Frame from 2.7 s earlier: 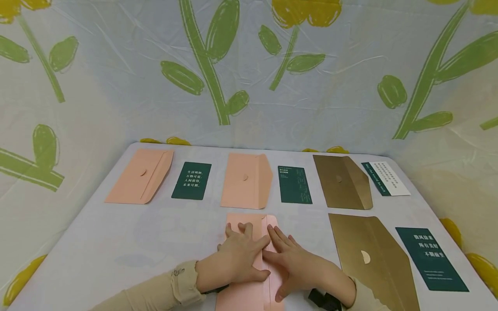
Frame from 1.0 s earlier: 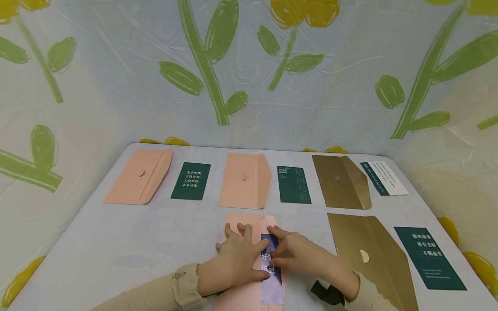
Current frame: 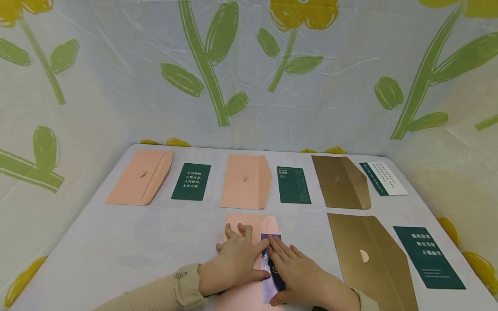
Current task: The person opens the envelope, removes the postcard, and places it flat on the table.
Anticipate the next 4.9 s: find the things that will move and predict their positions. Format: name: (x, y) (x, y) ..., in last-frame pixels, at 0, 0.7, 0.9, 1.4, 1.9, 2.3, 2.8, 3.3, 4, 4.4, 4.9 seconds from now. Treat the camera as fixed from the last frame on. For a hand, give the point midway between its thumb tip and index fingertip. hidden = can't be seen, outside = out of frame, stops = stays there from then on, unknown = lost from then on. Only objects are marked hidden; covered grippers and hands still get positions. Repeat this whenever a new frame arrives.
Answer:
pink envelope: (250, 263) (250, 262) (250, 263) (250, 263) (250, 263) (249, 263) (245, 264) (237, 264) stops
blue postcard with white text: (266, 268) (270, 268) (270, 268) (275, 268) (280, 268) (284, 269) (292, 270) (299, 270) (302, 266) stops
left hand: (272, 259) (271, 260) (271, 260) (271, 261) (272, 259) (270, 266) (266, 267) (257, 269) (257, 271) (259, 272) (260, 274)

